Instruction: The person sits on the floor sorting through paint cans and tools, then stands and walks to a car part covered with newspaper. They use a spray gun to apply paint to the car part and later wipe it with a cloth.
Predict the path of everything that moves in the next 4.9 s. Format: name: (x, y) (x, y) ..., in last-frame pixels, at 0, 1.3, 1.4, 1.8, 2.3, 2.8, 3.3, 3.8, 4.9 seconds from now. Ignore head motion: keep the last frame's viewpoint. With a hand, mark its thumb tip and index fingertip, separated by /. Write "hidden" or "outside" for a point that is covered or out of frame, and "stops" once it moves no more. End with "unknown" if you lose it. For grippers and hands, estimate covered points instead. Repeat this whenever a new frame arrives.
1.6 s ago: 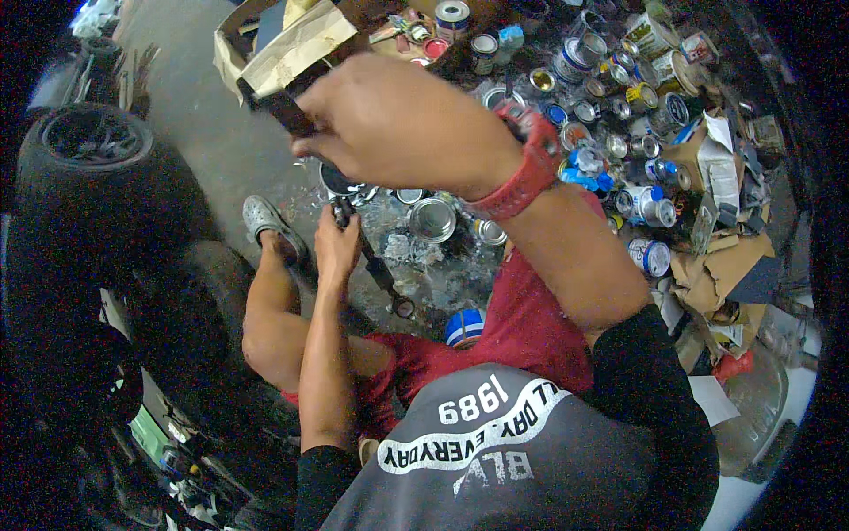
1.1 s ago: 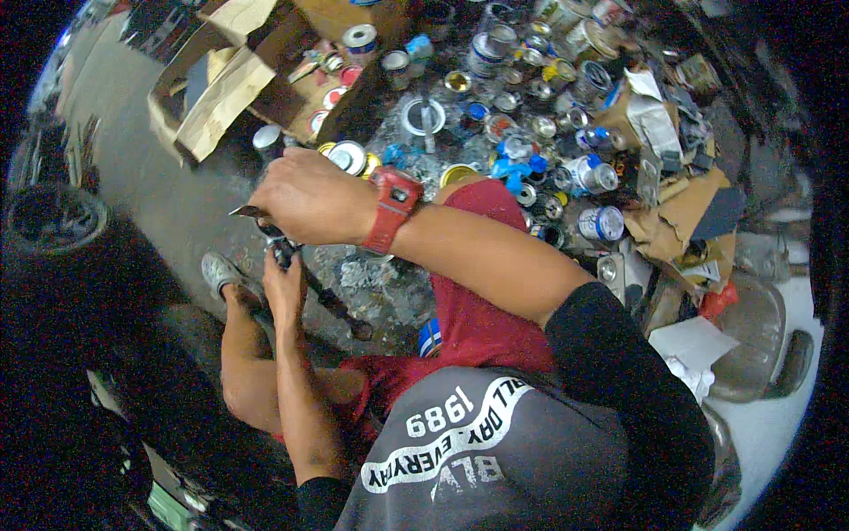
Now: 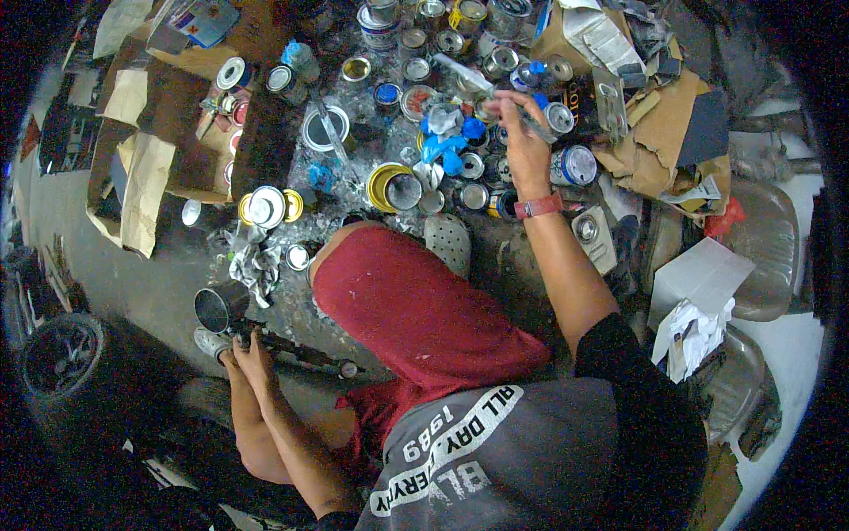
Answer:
black spray gun with paint cup: (243, 331) (308, 319) (304, 316) (301, 309) (299, 314) stops
flat metal stirring stick: (480, 82) (470, 127) (472, 128) (474, 116) (525, 138) (516, 189) stops
round spray gun cup lid: (403, 191) (403, 191) (403, 191) (403, 191) (403, 191) (403, 191) (403, 191) (407, 189) (368, 232)
left hand: (252, 330)/(239, 328) (318, 319)/(301, 323) (317, 321)/(299, 324) (316, 314)/(296, 319) (313, 314)/(294, 323) (316, 313)/(295, 318) (318, 315)/(283, 325) (264, 311)/(236, 300) (309, 253)/(357, 195)
right hand: (499, 103)/(491, 93) (480, 169)/(486, 160) (479, 169)/(486, 160) (479, 156)/(491, 145) (522, 178)/(533, 172) (515, 228)/(525, 219) (425, 216)/(428, 174) (407, 202)/(406, 152) (554, 235)/(609, 172)

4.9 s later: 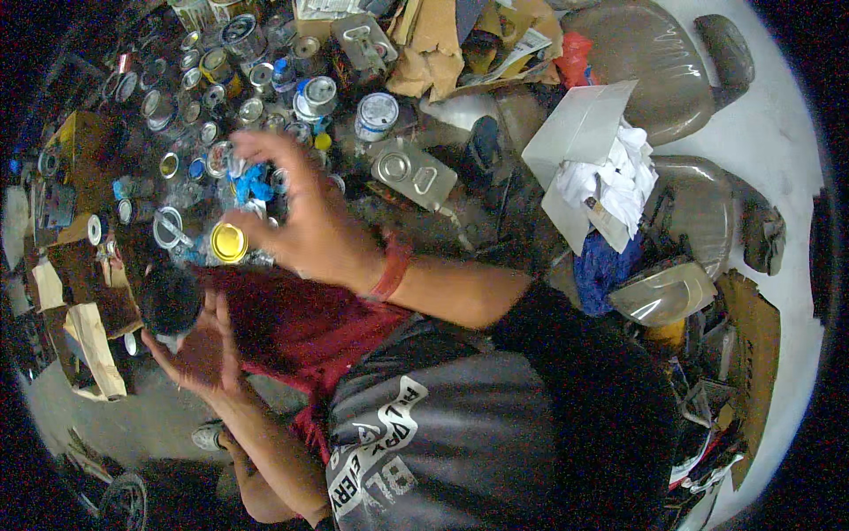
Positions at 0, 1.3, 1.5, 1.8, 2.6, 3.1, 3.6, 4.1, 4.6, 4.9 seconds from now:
round spray gun cup lid: (172, 300) (267, 204) (218, 236) (118, 364) (117, 237) (152, 219) (155, 235) (156, 226) (164, 221) (156, 229)
small grey rag: (239, 162) (239, 162) (239, 162) (245, 156) (178, 108) (141, 219) (154, 239) (179, 207) (166, 184) (163, 209)
left hand: (143, 334)/(160, 280) (253, 201)/(269, 173) (192, 249)/(219, 208) (110, 400)/(105, 351) (102, 265)/(113, 224) (140, 234)/(147, 195) (135, 256)/(149, 205) (145, 245)/(144, 201) (152, 243)/(152, 195) (139, 250)/(149, 199)
right hand: (229, 231)/(243, 145) (398, 173)/(398, 168) (299, 157)/(300, 147) (246, 163)/(248, 144) (182, 108)/(187, 89) (164, 228)/(155, 219) (175, 257)/(141, 229) (188, 216)/(182, 199) (161, 196)/(155, 186) (192, 221)/(157, 222)

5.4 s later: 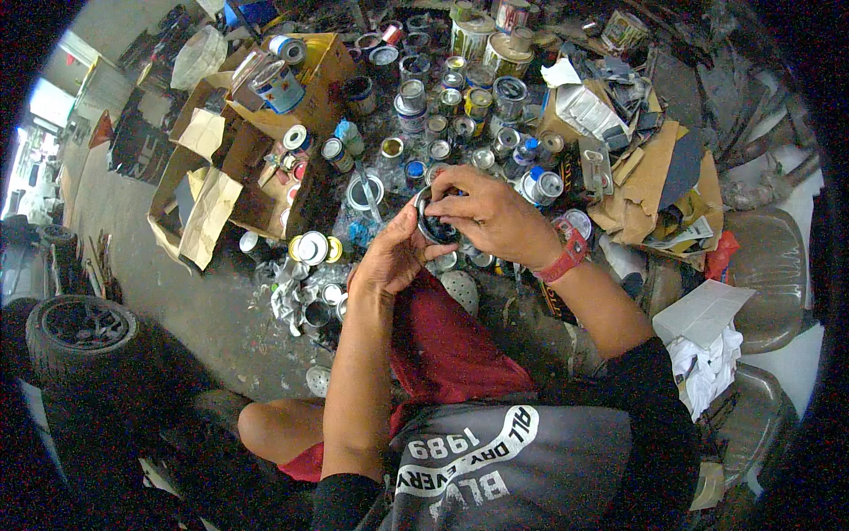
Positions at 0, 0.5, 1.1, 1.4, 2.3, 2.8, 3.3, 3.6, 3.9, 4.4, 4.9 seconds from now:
round spray gun cup lid: (436, 215) (438, 206) (440, 209) (433, 201) (434, 201) (437, 208) (437, 212) (432, 208) (433, 210) (424, 194) (431, 199)
small grey rag: (444, 212) (447, 200) (442, 209) (443, 209) (479, 160) (455, 189) (461, 208) (465, 219) (461, 208) (455, 188) (447, 186)
left hand: (409, 211)/(434, 189) (412, 206)/(433, 176) (410, 198)/(433, 185) (413, 197)/(424, 173) (422, 209)/(415, 170) (426, 215)/(423, 176) (420, 215)/(429, 179) (414, 212)/(425, 178) (416, 211)/(425, 178) (405, 193)/(410, 174) (402, 187)/(425, 184)
right hand: (449, 219)/(434, 209) (454, 192)/(454, 184) (467, 220)/(441, 205) (461, 204)/(442, 187) (491, 169)/(491, 159) (440, 195)/(443, 187) (452, 211)/(450, 199) (449, 218)/(450, 209) (444, 198)/(444, 187) (463, 193)/(462, 179) (449, 209)/(451, 186)

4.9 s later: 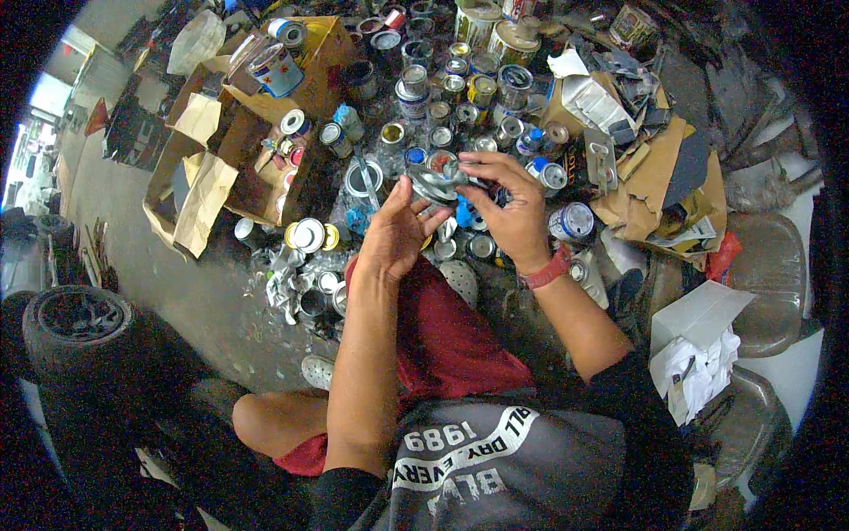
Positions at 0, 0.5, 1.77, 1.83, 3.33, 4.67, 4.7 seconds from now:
round spray gun cup lid: (431, 187) (428, 192) (451, 194) (450, 195) (459, 188) (450, 205) (450, 204)
small grey rag: (454, 174) (449, 204) hidden hidden hidden hidden hidden
left hand: (401, 174)/(426, 171) (404, 172)/(431, 180) (466, 219)/(438, 164) (463, 214)/(426, 164) (480, 210)/(451, 166) (475, 230)/(429, 169) (475, 229)/(431, 171)
right hand: (451, 199)/(454, 174) (456, 215)/(450, 193) (453, 180)/(452, 175) (454, 181)/(453, 174) (472, 178)/(477, 152) (456, 188)/(465, 162) (456, 188)/(464, 162)

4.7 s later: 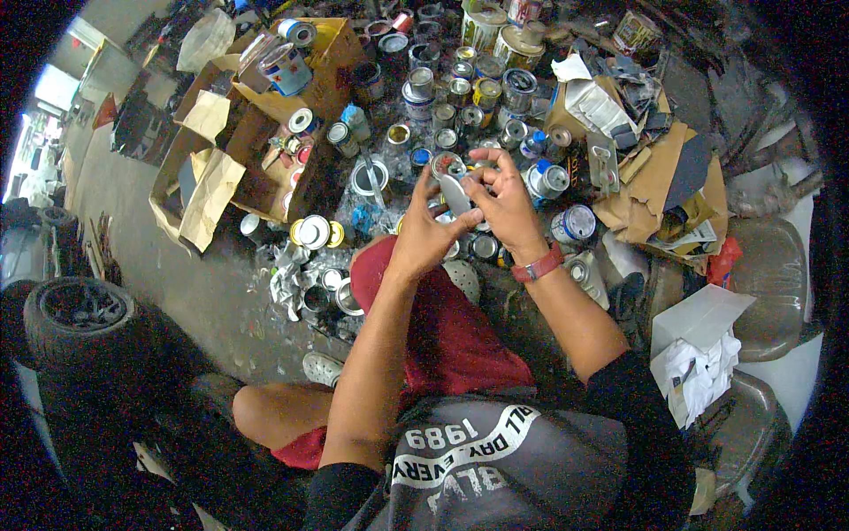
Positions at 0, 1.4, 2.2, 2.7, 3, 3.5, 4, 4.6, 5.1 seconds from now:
round spray gun cup lid: (455, 196) (484, 207) (456, 196) (430, 180) (443, 182) (473, 187) (490, 193) (467, 184) (481, 207)
small grey rag: hidden hidden hidden (445, 203) (477, 203) hidden hidden (497, 206) (509, 210)
left hand: (479, 222)/(437, 164) (450, 193)/(462, 199) (444, 192)/(448, 195) (418, 179)/(421, 185) (422, 177)/(429, 184) (473, 202)/(469, 192) (489, 214)/(476, 175) (465, 183)/(455, 167) (495, 227)/(478, 175)
right hand: (461, 181)/(469, 156) (486, 167)/(484, 155) (468, 176)/(461, 169) (437, 206)/(441, 185) (469, 203)/(468, 185) (487, 178)/(478, 166) (505, 190)/(499, 183) (481, 206)/(482, 194) (497, 183)/(495, 180)

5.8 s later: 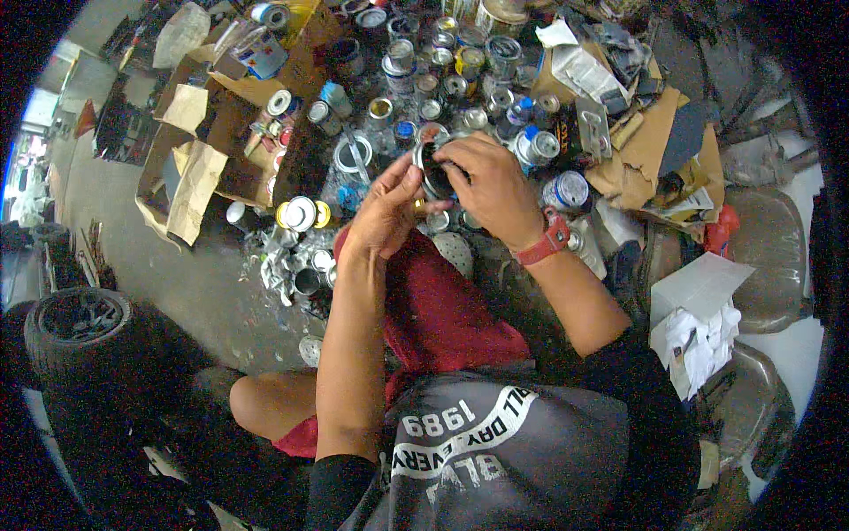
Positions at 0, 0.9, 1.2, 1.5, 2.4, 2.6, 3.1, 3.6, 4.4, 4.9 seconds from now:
black spray gun with paint cup: (313, 299) (313, 299) (313, 299) (313, 299) (313, 299) (313, 299) (324, 318) (155, 325) hidden hidden
round spray gun cup lid: (432, 170) (295, 208) (248, 245) (285, 283) (315, 277) (318, 277) (310, 293) (202, 288) hidden hidden
small grey rag: (447, 166) (485, 189) hidden hidden hidden hidden hidden hidden hidden hidden
left hand: (417, 166)/(433, 148) (251, 229)/(273, 172) (243, 252)/(231, 235) (298, 290)/(276, 271) (326, 286)/(321, 266) (327, 281)/(321, 265) (318, 302)/(310, 276) (215, 302)/(199, 266) unknown
right hand: (449, 168)/(443, 157) (478, 183)/(482, 178) (492, 193)/(496, 183) (511, 185)/(510, 175) (338, 329)/(336, 317) (365, 343)/(362, 331) (339, 337)/(335, 325) (276, 343)/(273, 326) unknown

